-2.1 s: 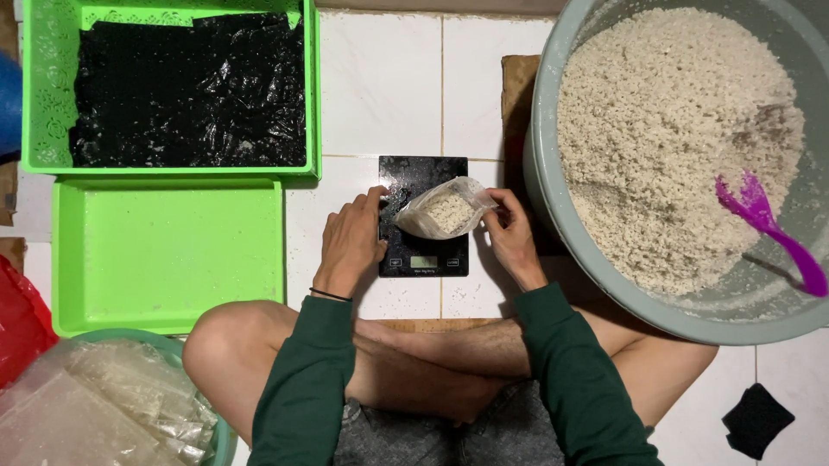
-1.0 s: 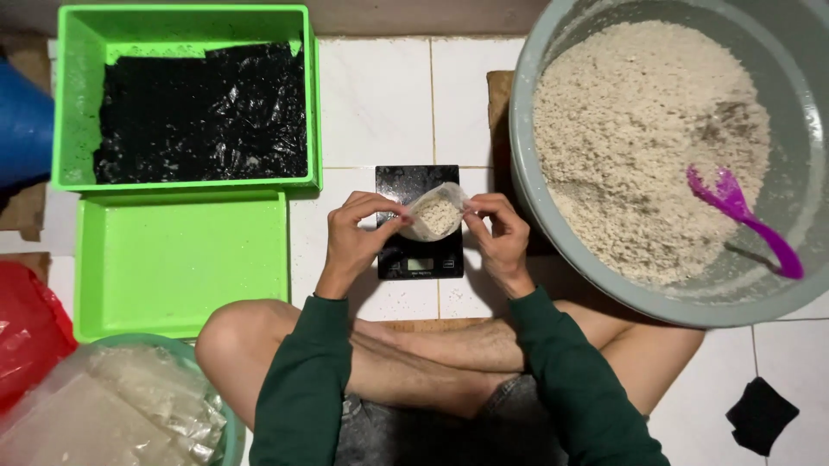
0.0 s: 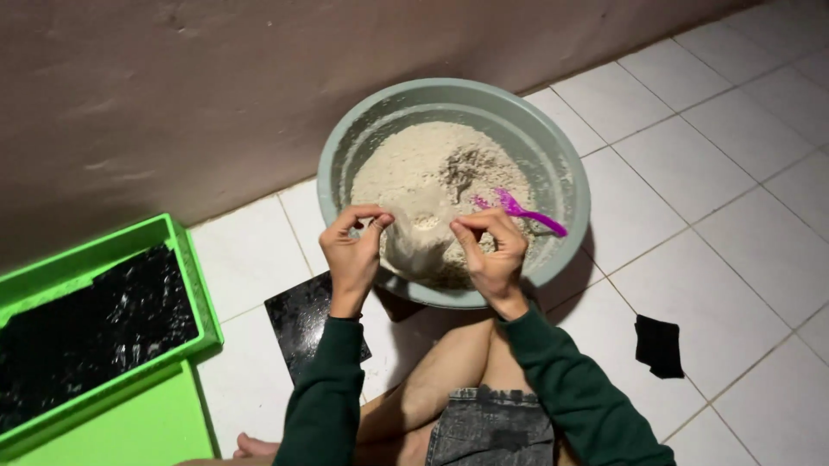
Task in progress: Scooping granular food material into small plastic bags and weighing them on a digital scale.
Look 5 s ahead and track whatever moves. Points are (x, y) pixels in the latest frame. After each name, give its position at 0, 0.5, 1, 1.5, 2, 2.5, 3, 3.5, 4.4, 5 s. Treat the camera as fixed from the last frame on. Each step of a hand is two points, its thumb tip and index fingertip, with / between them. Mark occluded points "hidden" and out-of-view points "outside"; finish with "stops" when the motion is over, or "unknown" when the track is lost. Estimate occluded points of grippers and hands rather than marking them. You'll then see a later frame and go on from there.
small clear plastic bag of grains: (418, 238) (431, 230) (435, 228) (437, 224) stops
purple plastic rice spoon: (522, 214) (522, 202) (536, 172) (574, 171) (531, 154) (479, 197) (475, 207) (481, 198) (552, 160) (480, 197)
left hand: (395, 215)/(390, 217) (405, 220)/(400, 210) (409, 222)/(402, 208) (411, 222)/(405, 203) (439, 239)/(408, 194) (447, 248)/(412, 199) (442, 239)/(413, 200) (450, 243)/(415, 203) (445, 238)/(409, 200) (450, 243)/(411, 203)
right hand: (453, 220)/(457, 222) (529, 211)/(538, 191) (565, 175)/(568, 165) (593, 173)/(594, 168) (573, 160)/(567, 165) (497, 195)/(506, 187) (500, 193)/(504, 191) (513, 179)/(516, 192) (583, 160)/(589, 164) (500, 197)/(505, 191)

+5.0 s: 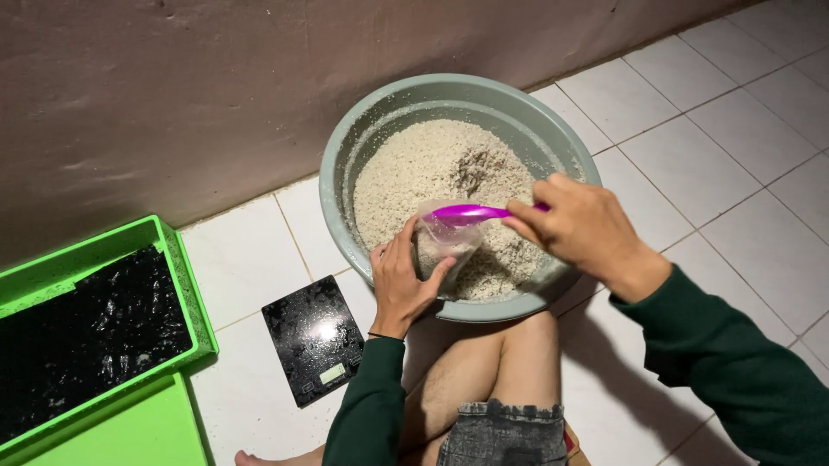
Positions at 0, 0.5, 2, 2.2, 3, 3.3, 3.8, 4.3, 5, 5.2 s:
small clear plastic bag of grains: (447, 243) (454, 249) (457, 240) (455, 243) (434, 257) (423, 248) (266, 320) (266, 322) (278, 316) (280, 315)
purple plastic rice spoon: (490, 212) (493, 217) (558, 180) (556, 214) (570, 221) stops
left hand: (456, 259)/(416, 215) (453, 268)/(426, 221) (450, 264)/(424, 221) (436, 252)/(424, 221) (391, 231)/(392, 233) (391, 225)/(386, 226) (238, 313)/(230, 313) (243, 335)/(239, 334) (249, 343)/(246, 324) (249, 343)/(250, 320)
right hand: (512, 215)/(518, 208) (513, 211)/(532, 215) (587, 192)/(595, 192) (581, 223)/(588, 219) (481, 241)/(480, 246) (464, 220)/(469, 226) (305, 295)/(305, 300) (297, 303)/(295, 307) (316, 302)/(303, 300) (315, 304)/(304, 300)

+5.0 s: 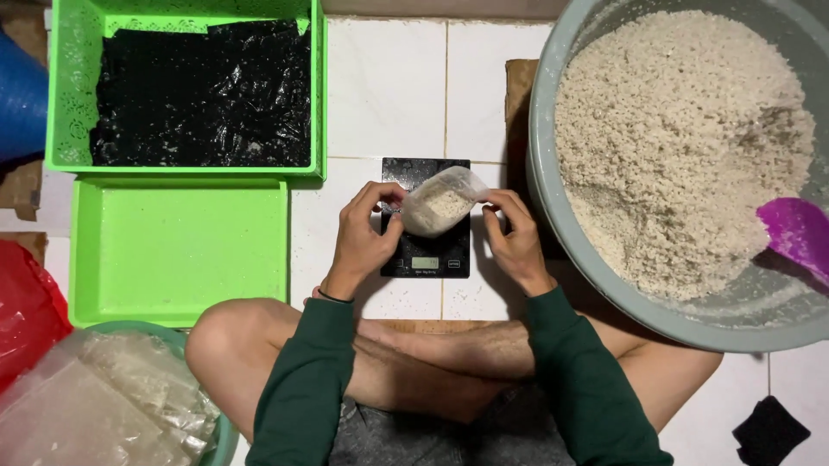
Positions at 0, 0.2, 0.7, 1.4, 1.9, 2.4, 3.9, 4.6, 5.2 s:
small clear plastic bag of grains: (440, 203) (439, 201) (437, 211) (438, 214) (442, 219) (439, 208) (437, 205) (441, 206) (579, 242)
left hand: (398, 217)/(407, 197) (394, 215)/(407, 192) (401, 241)/(408, 198) (398, 245)/(410, 191) (402, 242)/(420, 197) (409, 246)/(417, 190) (390, 236)/(411, 178) (422, 232)/(414, 188) (548, 160)/(533, 159)
right hand: (485, 208)/(475, 199) (480, 207)/(473, 199) (469, 218)/(469, 204) (470, 222)/(469, 205) (466, 225)/(469, 214) (470, 220)/(464, 204) (472, 214)/(462, 204) (472, 212)/(474, 191) (647, 250)/(660, 247)

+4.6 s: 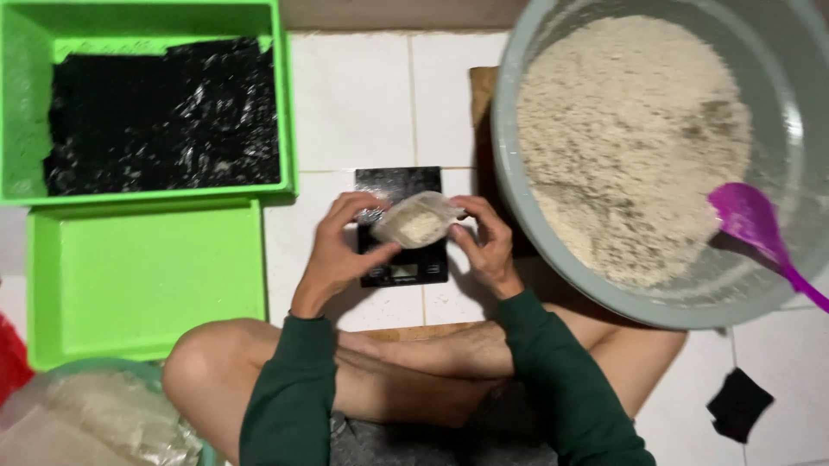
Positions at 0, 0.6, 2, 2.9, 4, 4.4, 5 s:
small clear plastic bag of grains: (417, 221) (549, 258) (660, 202) (660, 205) (664, 207) (674, 202) (659, 205)
purple plastic rice spoon: (769, 243) (769, 243) (784, 244) (726, 188) (728, 183) (827, 164) (787, 178)
left hand: (400, 248)/(388, 206) (511, 181)/(497, 180) (633, 160)/(644, 116) (628, 226)/(661, 147) (648, 214)/(658, 143) (649, 217)/(659, 145) (639, 233)/(653, 146)
right hand: (448, 225)/(449, 204) (615, 261)/(627, 257) (815, 271)/(822, 270) (821, 220)/(820, 216) outside/(821, 216) outside outside

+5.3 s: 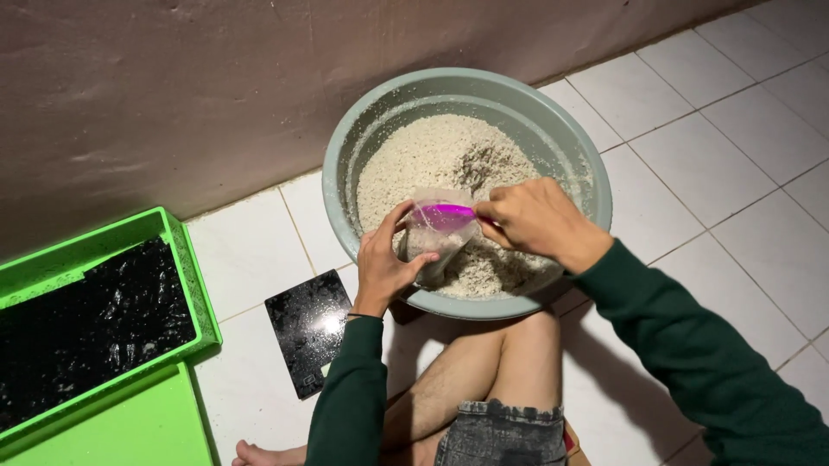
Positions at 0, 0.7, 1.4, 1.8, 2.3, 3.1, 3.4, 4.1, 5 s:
small clear plastic bag of grains: (440, 234) (442, 238) (440, 235) (437, 235) (432, 243) (326, 270) (274, 330) (272, 312) (307, 326)
purple plastic rice spoon: (464, 215) (478, 210) (554, 187) (547, 223) (572, 224) stops
left hand: (440, 259)/(410, 204) (440, 261)/(410, 207) (441, 260)/(408, 204) (405, 221)/(408, 204) (399, 226)/(396, 225) (289, 260)/(282, 261) (244, 341)/(241, 337) (261, 334)/(242, 318) (279, 350)/(284, 315)
right hand: (484, 223)/(496, 221) (503, 204)/(498, 208) (577, 201)/(583, 199) (544, 233)/(541, 224) (474, 232)/(476, 236) (375, 236)/(379, 243) (302, 311)/(303, 311) (308, 299)/(303, 292) (311, 332)/(299, 304)

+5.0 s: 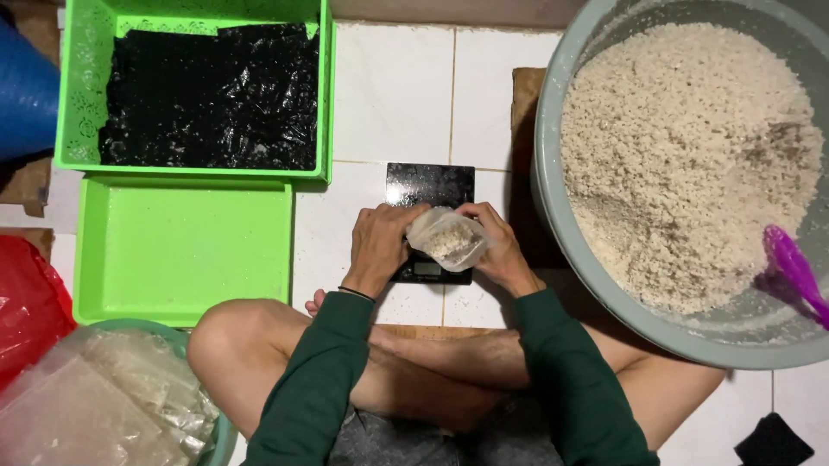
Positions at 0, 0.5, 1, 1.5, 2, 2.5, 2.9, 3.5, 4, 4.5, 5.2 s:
small clear plastic bag of grains: (447, 238) (450, 221) (451, 221) (451, 221) (451, 221) (442, 212) (444, 227) (439, 222) (439, 226) (436, 235) (441, 237)
left hand: (403, 242)/(425, 210) (408, 248)/(423, 200) (373, 221)/(392, 187) (373, 222)/(390, 193) (385, 243)/(394, 196) (454, 262)/(436, 163) (451, 228)/(446, 217) (420, 199)/(418, 190) (417, 203)/(417, 195) (434, 216)/(414, 232) (444, 222)/(430, 221)
right hand: (451, 248)/(455, 213) (454, 243)/(455, 206) (465, 227)/(473, 185) (463, 221)/(477, 191) (469, 216)/(476, 186) (444, 257)/(456, 185) (452, 229)/(457, 219) (459, 198)/(467, 190) (455, 202)/(461, 201) (445, 215)/(452, 211) (437, 218)/(445, 215)

